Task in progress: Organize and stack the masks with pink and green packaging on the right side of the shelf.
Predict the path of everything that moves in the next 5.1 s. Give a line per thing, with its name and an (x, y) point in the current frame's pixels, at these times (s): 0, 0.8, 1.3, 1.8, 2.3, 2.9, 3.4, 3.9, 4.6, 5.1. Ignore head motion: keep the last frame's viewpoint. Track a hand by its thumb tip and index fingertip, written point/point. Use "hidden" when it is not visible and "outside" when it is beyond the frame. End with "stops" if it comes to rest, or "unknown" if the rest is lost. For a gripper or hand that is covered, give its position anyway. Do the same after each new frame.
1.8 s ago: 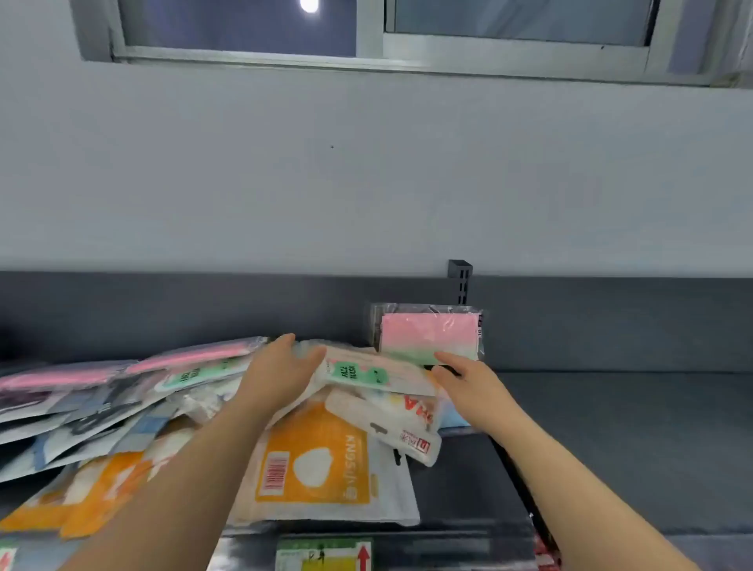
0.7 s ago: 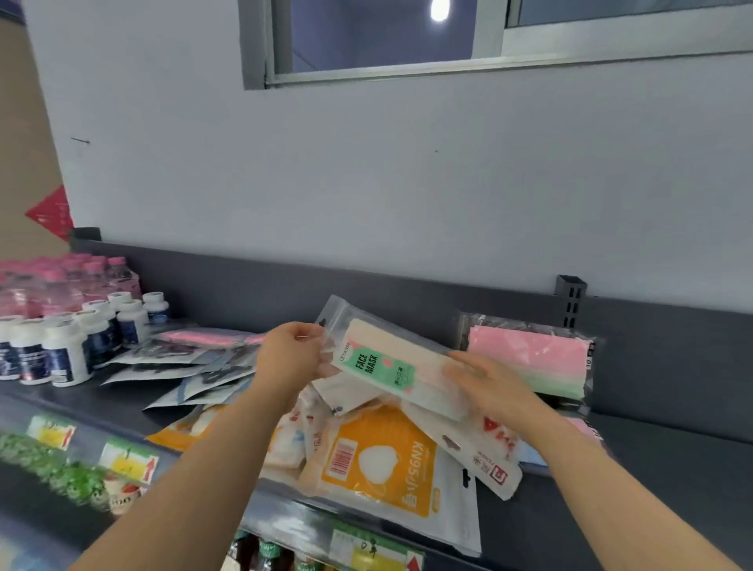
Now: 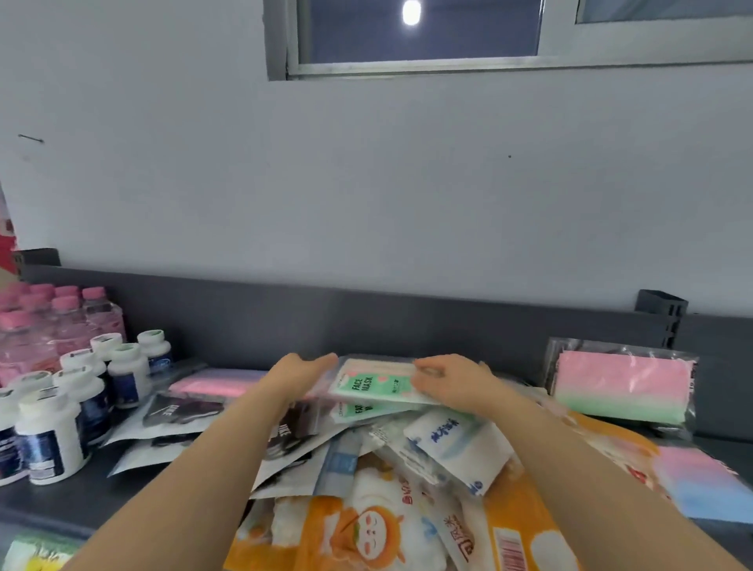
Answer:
bundle of cream and pink mask packs with green label: (379, 381) (349, 360) (249, 376) (248, 378) (266, 351) (409, 362) (571, 408) (627, 443) (631, 449) (620, 459)
pink and green gradient mask pack: (621, 386) (621, 386) (621, 386) (621, 386) (621, 386) (621, 386) (621, 386) (621, 386) (652, 366) (639, 440)
pink and blue gradient mask pack: (702, 483) (702, 483) (702, 483) (702, 483) (702, 483) (702, 483) (702, 483) (702, 483) (702, 483) outside
left hand: (334, 354)/(309, 366) (296, 344)/(291, 337) (214, 356)/(187, 371) (220, 363)/(188, 375) (218, 337)/(193, 332) (370, 345)/(325, 280) (535, 375)/(457, 293) (576, 403)/(520, 343) (583, 415)/(510, 358) (645, 423)/(522, 366)
right hand: (413, 372)/(411, 359) (381, 344)/(428, 311) (269, 363)/(320, 322) (266, 374)/(315, 330) (286, 351)/(329, 291) (443, 367)/(489, 296) (615, 418)/(633, 360) (735, 437)/(725, 409) outside (747, 468)/(738, 475)

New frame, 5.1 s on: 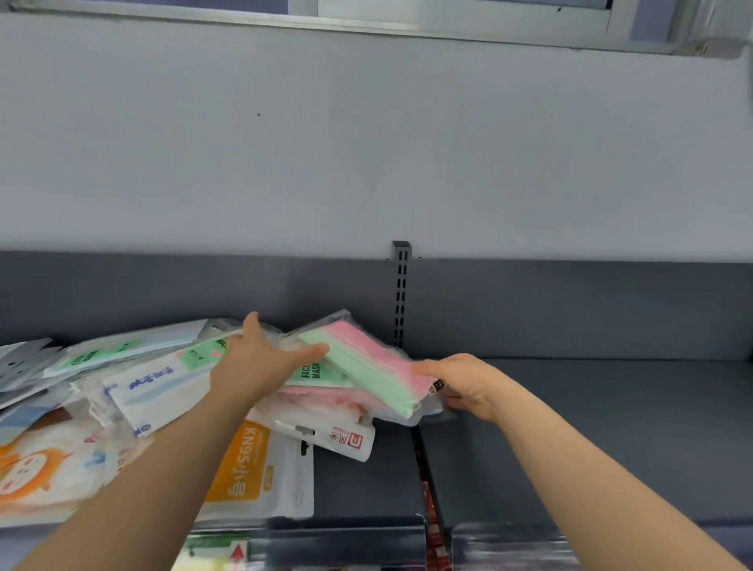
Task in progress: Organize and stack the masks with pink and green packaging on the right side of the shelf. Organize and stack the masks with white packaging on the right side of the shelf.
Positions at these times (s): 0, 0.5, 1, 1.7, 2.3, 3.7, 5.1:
bundle of cream and pink mask packs with green label: (320, 379) (349, 376) (421, 378) (409, 389) (402, 379) (707, 361) hidden
pink and green gradient mask pack: (369, 365) (402, 350) (484, 371) (476, 380) (474, 391) outside hidden
pink and blue gradient mask pack: (453, 409) (481, 420) (510, 430) (522, 441) (520, 456) outside hidden
small orange and white cartoon mask pack: (324, 424) (346, 423) (410, 435) (312, 401) (357, 391) stops
left hand: (327, 345)/(255, 311) (354, 343)/(286, 308) (407, 431)/(354, 337) (313, 351)/(316, 339) (438, 392)/(348, 358) outside/(680, 343) (300, 372)/(272, 362)
right hand: (408, 372)/(416, 380) (441, 351)/(462, 344) (517, 385)/(522, 400) (506, 390)/(520, 409) (486, 381)/(519, 373) outside (368, 363)/(363, 336)

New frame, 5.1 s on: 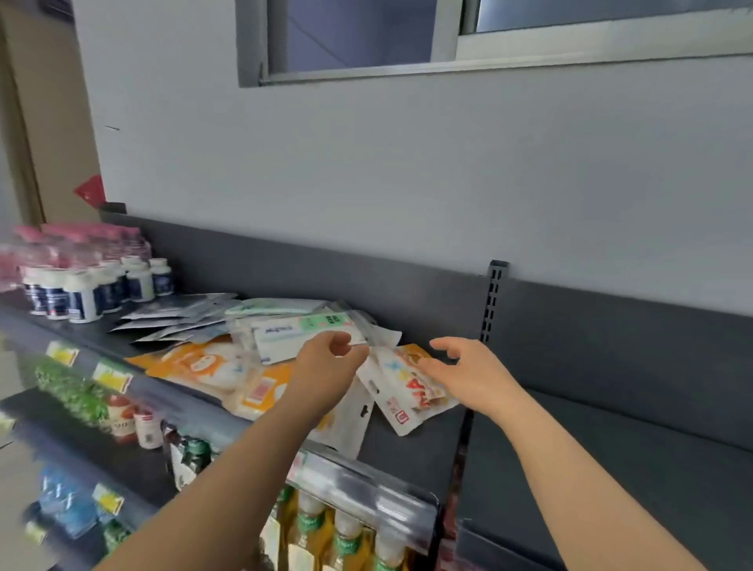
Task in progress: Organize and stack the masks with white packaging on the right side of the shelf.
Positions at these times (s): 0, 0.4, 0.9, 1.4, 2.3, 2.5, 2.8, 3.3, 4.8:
bundle of white mask packs with green labels: (300, 333) (311, 339) (297, 323) (306, 346) (272, 295) (275, 300) (274, 308) (276, 304) (312, 310)
left hand: (363, 343)/(349, 333) (249, 327)/(220, 311) (232, 292)/(232, 301) (243, 328)/(240, 306) (230, 276)/(223, 288) (251, 289)/(236, 299) (254, 294)/(250, 274) (260, 311)/(259, 301) (269, 283)/(254, 288)
right hand: (421, 354)/(428, 334) (315, 329)/(318, 319) (315, 302)/(328, 295) (322, 302)/(341, 290) (309, 294)/(317, 294) (301, 299)/(321, 290) (320, 298)/(337, 298) (324, 317)/(339, 316) (343, 318)/(385, 305)

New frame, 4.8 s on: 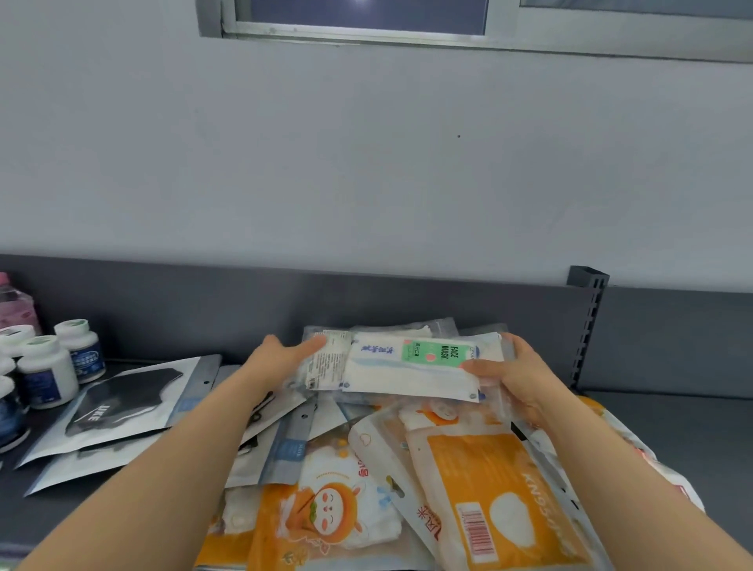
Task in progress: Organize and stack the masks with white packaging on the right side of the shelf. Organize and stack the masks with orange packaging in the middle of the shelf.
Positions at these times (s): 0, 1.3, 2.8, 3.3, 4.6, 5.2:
bundle of white mask packs with green labels: (408, 365) (550, 338) outside outside stops
orange and white KN95 mask packs: (500, 500) (500, 500) (500, 500) (500, 500) (530, 479) (528, 490)
small orange and white cartoon mask pack: (635, 447) (635, 447) (635, 447) (635, 447) (565, 420) (552, 435)
left hand: (323, 337)/(278, 343) (518, 297)/(463, 268) outside (711, 380)/(654, 358) (495, 426)/(411, 361) (490, 382)/(440, 396)
right hand: (462, 369)/(490, 338) (622, 360)/(632, 370) outside (744, 371)/(720, 346) (558, 416)/(549, 406) (552, 443)/(570, 407)

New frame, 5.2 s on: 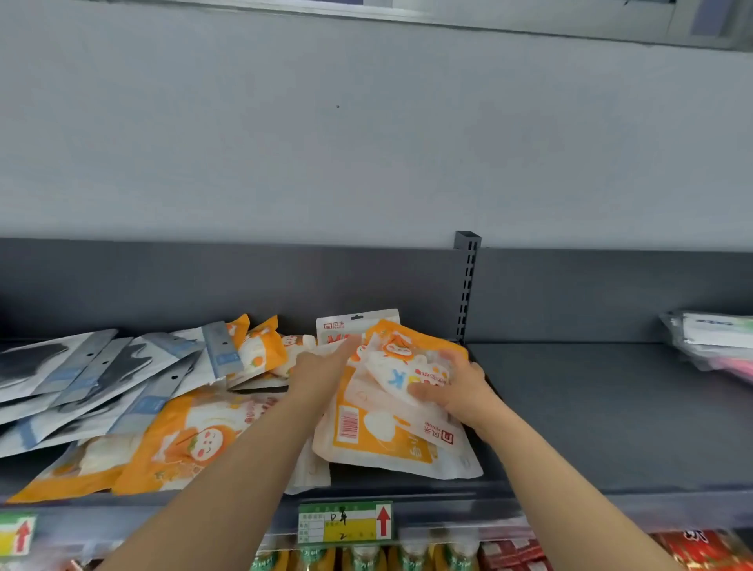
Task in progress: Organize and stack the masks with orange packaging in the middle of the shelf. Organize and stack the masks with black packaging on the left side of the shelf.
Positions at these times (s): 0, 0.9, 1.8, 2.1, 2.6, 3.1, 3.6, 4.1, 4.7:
orange and white KN95 mask packs: (382, 424) (460, 395) (697, 426) (711, 433) (667, 407) stops
small orange and white cartoon mask pack: (406, 377) (467, 323) (651, 363) (658, 373) (682, 373) stops
stack of black mask packs: (100, 379) (100, 379) (100, 379) (100, 379) (100, 379) (100, 379) (58, 390) (121, 386) (167, 384)
left hand: (354, 334)/(322, 352) (453, 318)/(411, 287) (659, 357)/(566, 327) (660, 361)/(580, 338) (602, 365)/(544, 344) (302, 379)/(274, 372) outside (36, 375)/(44, 367) (108, 364)/(47, 352)
right hand: (407, 384)/(436, 354) (472, 335)/(491, 304) (700, 366)/(694, 345) (707, 363)/(701, 336) (591, 358)/(580, 334) (388, 373)/(380, 343) (143, 348)/(161, 330) (164, 327)/(179, 337) (189, 314)/(208, 321)

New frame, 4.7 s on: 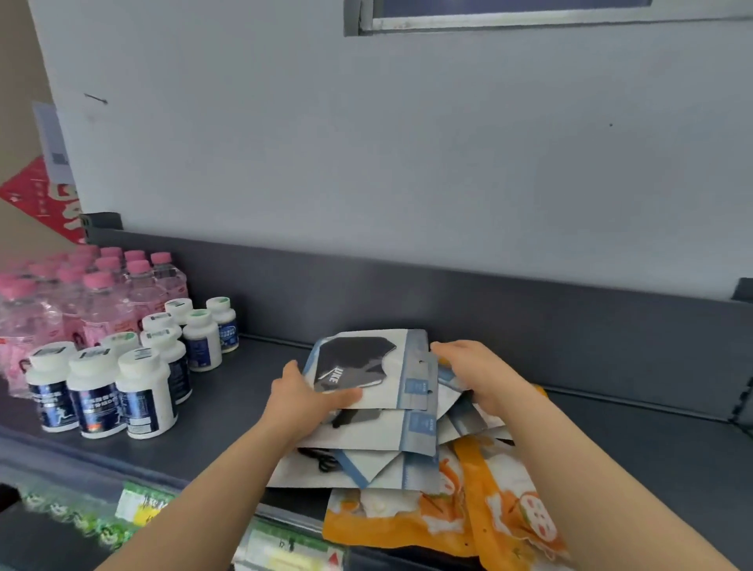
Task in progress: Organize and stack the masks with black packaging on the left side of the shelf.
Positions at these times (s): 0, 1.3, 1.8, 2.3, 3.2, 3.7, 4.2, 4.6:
stack of black mask packs: (371, 403) (458, 331) outside outside outside stops
bunch of orange cartoon mask packs: (465, 506) (465, 506) (465, 506) (465, 506) (465, 506) (472, 505) (477, 431) (431, 392)
left hand: (362, 385)/(296, 359) (450, 308)/(419, 278) outside/(681, 375) outside (664, 390)/(595, 363) (448, 459)/(357, 411) (448, 406)/(369, 349) (413, 370)/(336, 359)
right hand: (428, 343)/(434, 350) (534, 325)/(565, 300) outside outside (749, 400)/(726, 366) (501, 487)/(522, 414) (520, 424)/(566, 378) (491, 366)/(539, 366)

